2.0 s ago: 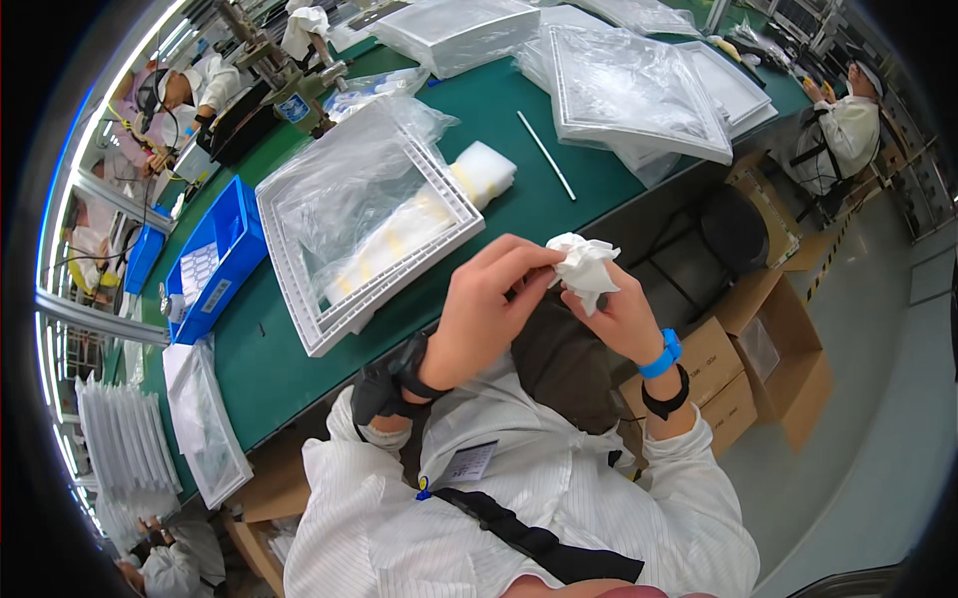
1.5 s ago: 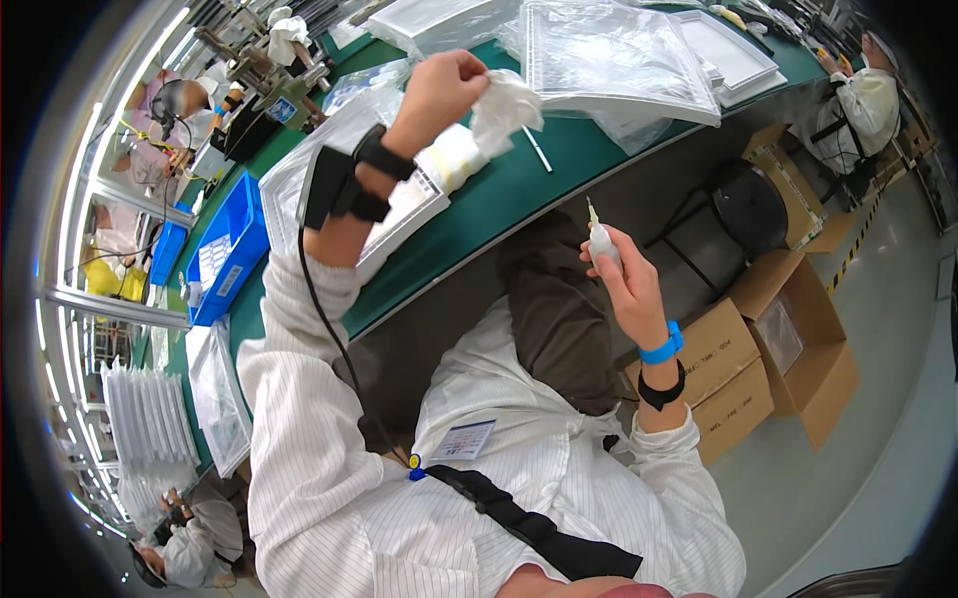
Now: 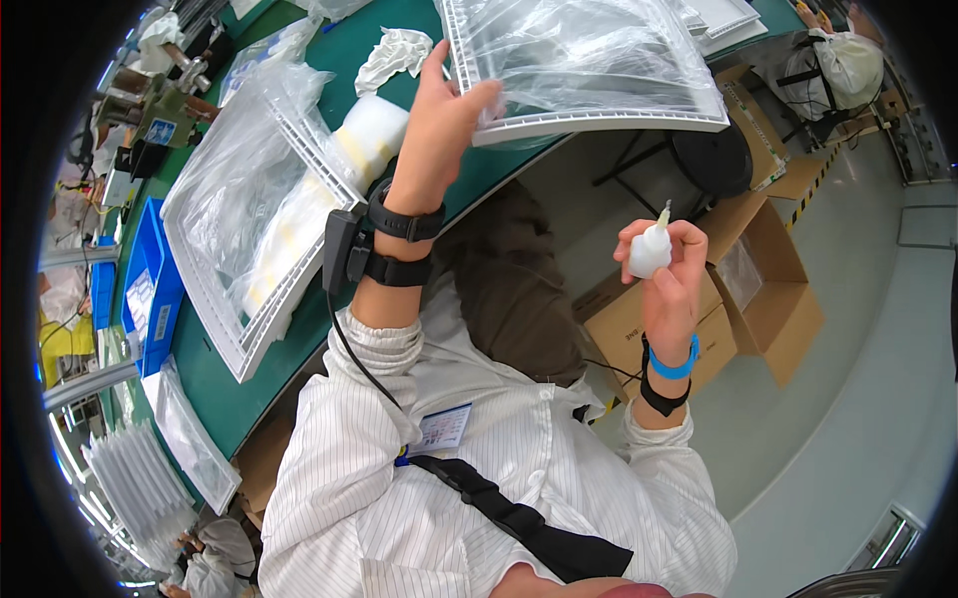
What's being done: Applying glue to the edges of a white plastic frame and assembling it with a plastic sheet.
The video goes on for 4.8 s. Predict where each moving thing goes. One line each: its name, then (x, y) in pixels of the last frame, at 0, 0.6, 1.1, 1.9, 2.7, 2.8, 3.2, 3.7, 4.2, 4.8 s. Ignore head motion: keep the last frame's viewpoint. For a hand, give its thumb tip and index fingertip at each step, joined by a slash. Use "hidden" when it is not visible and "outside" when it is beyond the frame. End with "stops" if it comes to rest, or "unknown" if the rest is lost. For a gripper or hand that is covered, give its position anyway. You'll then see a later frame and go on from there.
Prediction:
small glue squeeze bottle: (650, 250) (717, 203) (745, 187) (702, 202) (635, 160) (640, 161) (730, 182) (748, 257) (669, 210) (679, 204)
white plastic frame in clear bag: (579, 52) (573, 83) (576, 96) (578, 91) (587, 55) (591, 55) (607, 67) (614, 71) (595, 74) (594, 77)
left hand: (502, 84)/(454, 46) (471, 63)/(484, 74) (464, 64)/(476, 82) (465, 64)/(477, 85) (506, 74)/(522, 89) (504, 69)/(519, 84) (492, 41)/(508, 52) (513, 50)/(526, 64) stops
right hand: (658, 267)/(665, 225) (725, 209)/(723, 182) (741, 191)/(748, 154) (705, 216)/(701, 182) (658, 164)/(629, 134) (662, 165)/(633, 135) (751, 186)/(710, 156) (755, 269)/(745, 244) (664, 218)/(672, 190) (672, 211)/(685, 173)

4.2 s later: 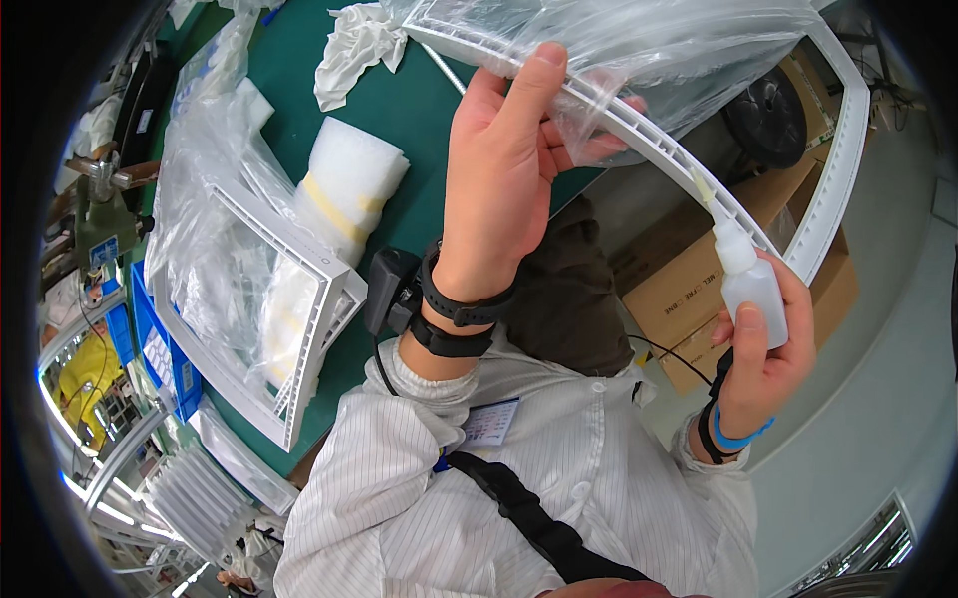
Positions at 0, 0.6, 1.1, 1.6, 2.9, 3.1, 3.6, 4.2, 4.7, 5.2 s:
small glue squeeze bottle: (750, 292) (764, 294) (758, 303) (725, 287) (868, 449) (816, 448) (805, 424) (706, 477) (668, 424) (672, 423)
white plastic frame in clear bag: (674, 72) (667, 75) (668, 78) (657, 65) (677, 295) (656, 401) (619, 409) (598, 345) (556, 319) (583, 360)
left hand: (549, 49)/(567, 57) (553, 49)/(567, 58) (555, 50)/(568, 60) (539, 52)/(570, 65) (440, 192)/(499, 167) (478, 253)/(533, 229) (532, 278)/(561, 288) (542, 265)/(552, 264) (476, 272)/(471, 259) (663, 370)/(706, 340)
right hand: (742, 305)/(757, 259) (754, 303)/(779, 245) (762, 308)/(781, 240) (721, 304)/(745, 246) (855, 463)/(874, 426) (807, 467)/(832, 429) (793, 444)/(808, 396) (701, 490)/(716, 464) (675, 437)/(680, 409) (683, 440)/(682, 409)

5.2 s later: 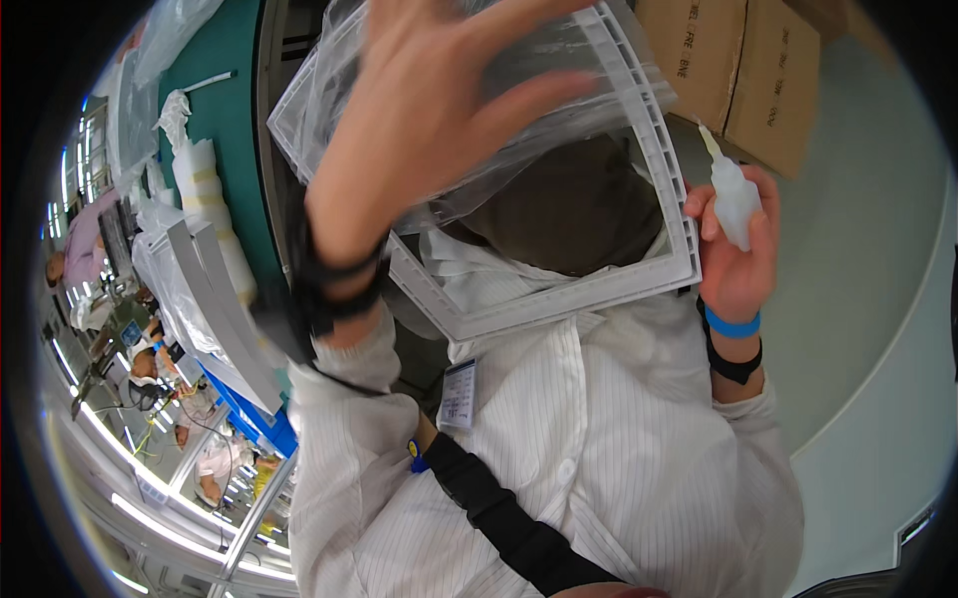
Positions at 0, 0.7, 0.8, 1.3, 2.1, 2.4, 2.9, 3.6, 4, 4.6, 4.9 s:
small glue squeeze bottle: (733, 200) (732, 230) (733, 228) (733, 241) (702, 198) (683, 196) (729, 199) outside outside outside hidden
white plastic frame in clear bag: (501, 167) (476, 162) (481, 159) (479, 159) (479, 153) (471, 158) (489, 158) (464, 137) (363, 131) (336, 110) (334, 108)
left hand: (566, 80)/outside outside outside outside outside outside outside (338, 32)/(353, 4) (282, 31)/(298, 10) (279, 44)/(287, 7) (278, 43)/(286, 5)
right hand: (769, 220)/(736, 168) (748, 238)/(732, 194) (745, 238)/(732, 193) (730, 248)/(739, 197) (707, 226)/(684, 175) (700, 218)/(667, 171) (744, 223)/(711, 174) (672, 1)/outside outside unknown

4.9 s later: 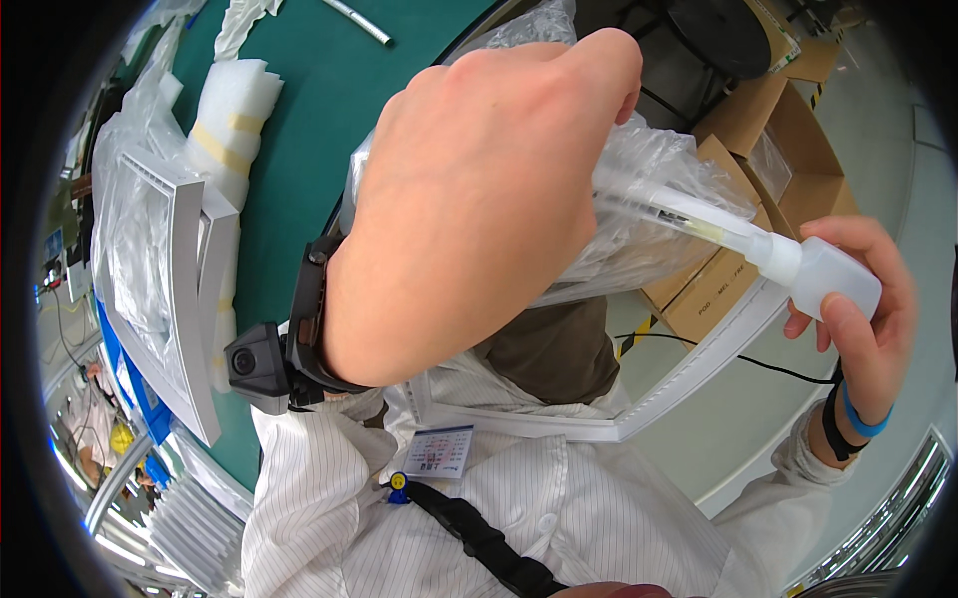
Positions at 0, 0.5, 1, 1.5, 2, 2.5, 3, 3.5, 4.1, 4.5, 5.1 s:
small glue squeeze bottle: (825, 277) (834, 283) (822, 203) outside outside stops
white plastic frame in clear bag: (576, 292) (580, 288) (552, 302) (539, 306) (535, 309) (550, 308) (547, 313) (569, 307) (557, 312) (580, 306) (550, 289)
left hand: (535, 115)/(595, 101) (539, 112)/(600, 100) (543, 107)/(572, 96) (514, 113)/(532, 105) (507, 116)/(525, 106) (562, 128)/(548, 86) (564, 125)/(560, 98) (495, 209)/(482, 145) (418, 293)/(415, 277) (429, 332)/(422, 298) (437, 302)/(411, 278)
right hand: (833, 299)/(809, 225) (839, 317)/(823, 230) (831, 236)/(809, 163) outside outside (706, 169)/(694, 164) (719, 277)/(718, 267) (700, 265)/(686, 249) (666, 356)/(666, 325) (695, 321)/(679, 312) (702, 308)/(697, 274)

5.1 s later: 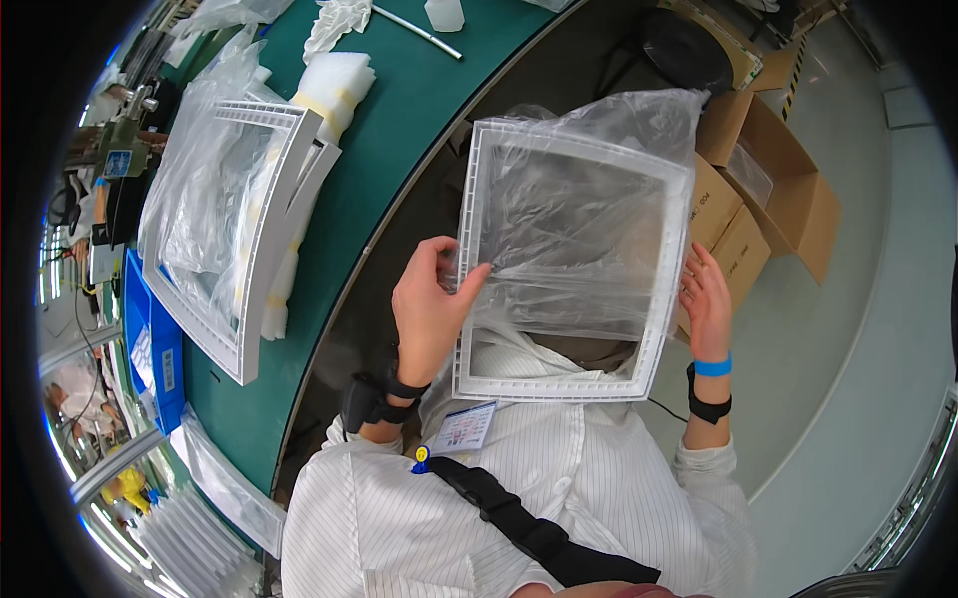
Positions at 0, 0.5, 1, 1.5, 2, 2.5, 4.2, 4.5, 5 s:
white plastic frame in clear bag: (573, 260) (575, 258) (572, 259) (570, 259) (702, 164) outside outside outside outside
left hand: (480, 269)/(458, 250) (505, 321)/(495, 318) (461, 258)/(470, 244) (485, 345)/(477, 311) (583, 326)/(574, 224) (549, 238)/(559, 227) (513, 231)/(522, 218) (414, 313)/(412, 303) (422, 347)/(417, 347)
right hand: (701, 271)/(693, 250) (687, 273)/(675, 266) (681, 290)/(660, 288) (643, 353)/(635, 339) (770, 294)/(763, 278) unknown

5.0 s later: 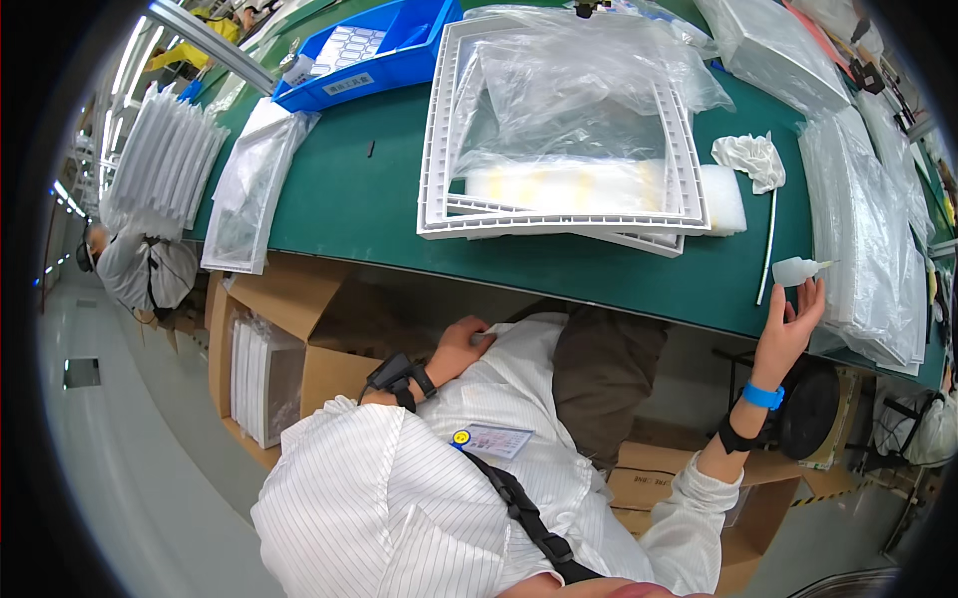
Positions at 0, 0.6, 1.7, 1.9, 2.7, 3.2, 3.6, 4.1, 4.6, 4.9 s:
small glue squeeze bottle: (795, 271) (803, 284) (802, 287) (801, 285) (801, 287) (799, 288) (802, 289) (800, 287) (809, 297) (800, 290)
left hand: (491, 339)/(487, 333) (510, 337)/(509, 338) (504, 341)/(506, 338) (506, 343)/(508, 340) (508, 341)/(510, 339) (509, 337)/(508, 340) (475, 356)/(500, 340) (372, 109)/(394, 114) (456, 112)/(461, 87) (449, 142)/(445, 96)
right hand: (781, 287)/(816, 278) (795, 283)/(806, 278) (794, 283)/(810, 285) (794, 282)/(810, 284) (795, 283)/(811, 287) (795, 286)/(811, 288) (792, 285)/(811, 288) (795, 287)/(810, 290) (805, 294)/(820, 298) (798, 287)/(819, 296)

